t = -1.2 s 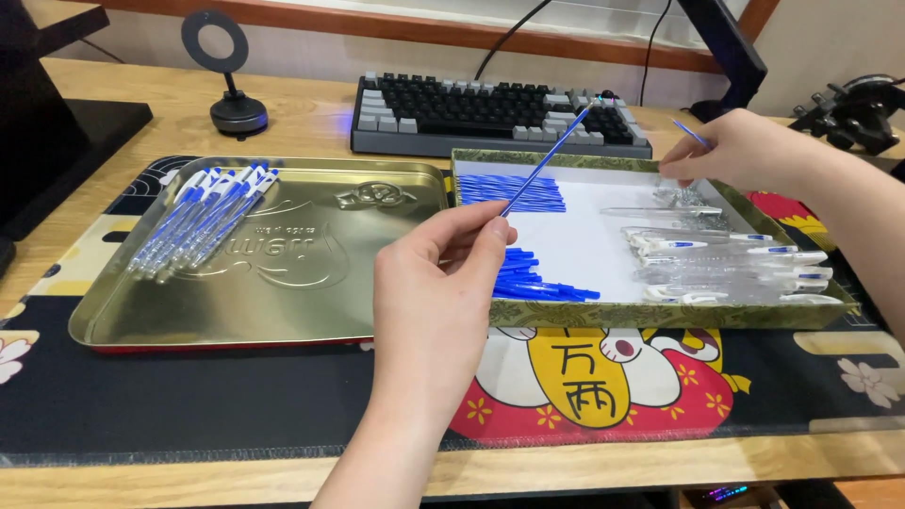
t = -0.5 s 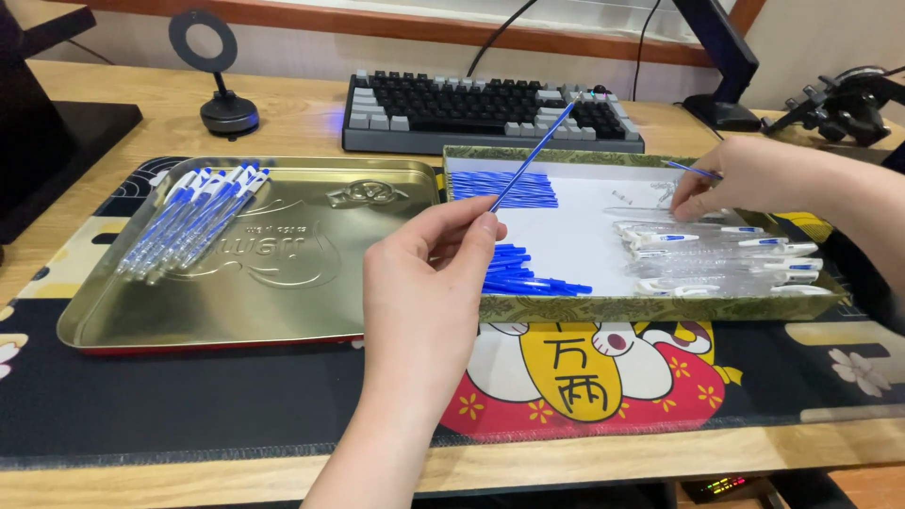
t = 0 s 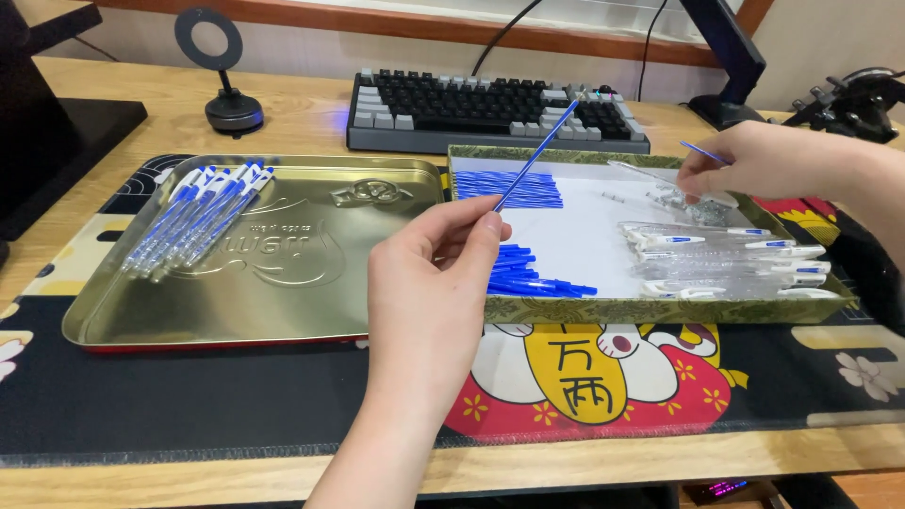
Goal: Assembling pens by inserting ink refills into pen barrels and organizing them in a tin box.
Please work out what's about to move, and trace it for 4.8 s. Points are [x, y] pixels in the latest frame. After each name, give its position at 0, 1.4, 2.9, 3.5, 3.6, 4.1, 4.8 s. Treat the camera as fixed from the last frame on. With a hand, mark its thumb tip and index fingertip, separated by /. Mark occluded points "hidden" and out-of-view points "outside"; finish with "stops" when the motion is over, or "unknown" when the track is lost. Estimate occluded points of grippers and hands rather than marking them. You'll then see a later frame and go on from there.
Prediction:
blue ink refill: [708, 154] [696, 177] [532, 181] [583, 133] [593, 129] [660, 132] [727, 174]
clear empty pen barrel: [673, 182] [676, 222] hidden hidden hidden hidden hidden
clear pen with white clip: hidden hidden hidden hidden hidden [287, 176] [532, 211]
left hand: [492, 222]/[503, 203] [492, 219]/[503, 204] [464, 219]/[486, 204] [298, 222]/[282, 240] [281, 220]/[266, 227] [288, 189]/[300, 166] [553, 170]/[529, 116]
right hand: [678, 188]/[683, 200] [684, 221]/[681, 222] [518, 201]/[522, 207] [562, 126]/[532, 155] [572, 120]/[540, 152] [616, 123]/[575, 176] [630, 161]/[597, 163]

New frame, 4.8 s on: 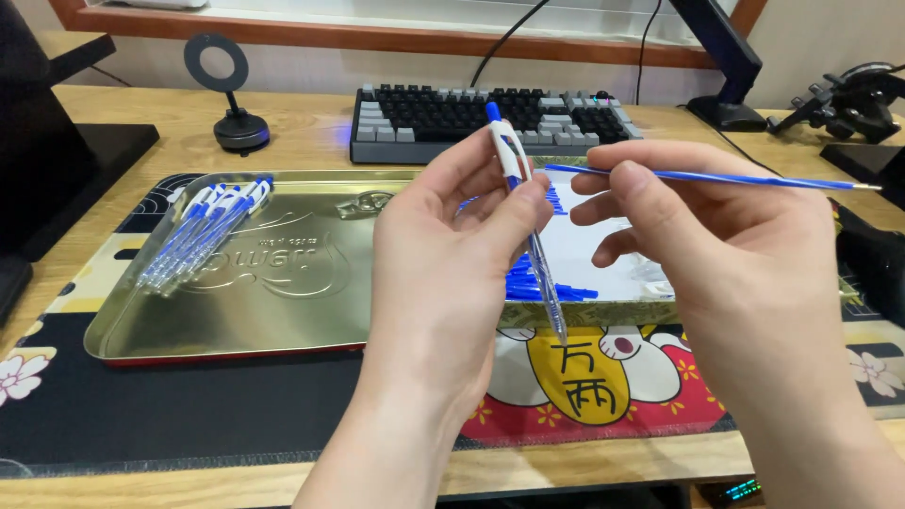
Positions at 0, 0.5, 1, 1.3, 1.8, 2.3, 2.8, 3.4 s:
blue ink refill: [711, 178] [679, 198] [681, 174] [630, 188] [693, 132] [756, 90] [538, 207] [566, 169]
clear pen with white clip: [527, 219] [527, 204] [544, 186] [524, 201] [505, 231] [526, 229] [442, 224] [441, 241]
blue pen plunger: hidden hidden hidden hidden hidden [581, 134] [509, 254] hidden
left hand: [545, 179]/[522, 128] [521, 161]/[511, 126] [537, 158]/[514, 120] [535, 162]/[516, 128] [531, 177]/[514, 154] [561, 212]/[552, 180] [459, 198]/[449, 177] [435, 182]/[442, 137]
right hand: [618, 169]/[587, 171] [588, 184]/[565, 183] [568, 164]/[558, 175] [559, 173]/[530, 191] [637, 137]/[585, 152] [601, 115]/[583, 125] [499, 241]/[504, 248] [490, 214]/[492, 252]

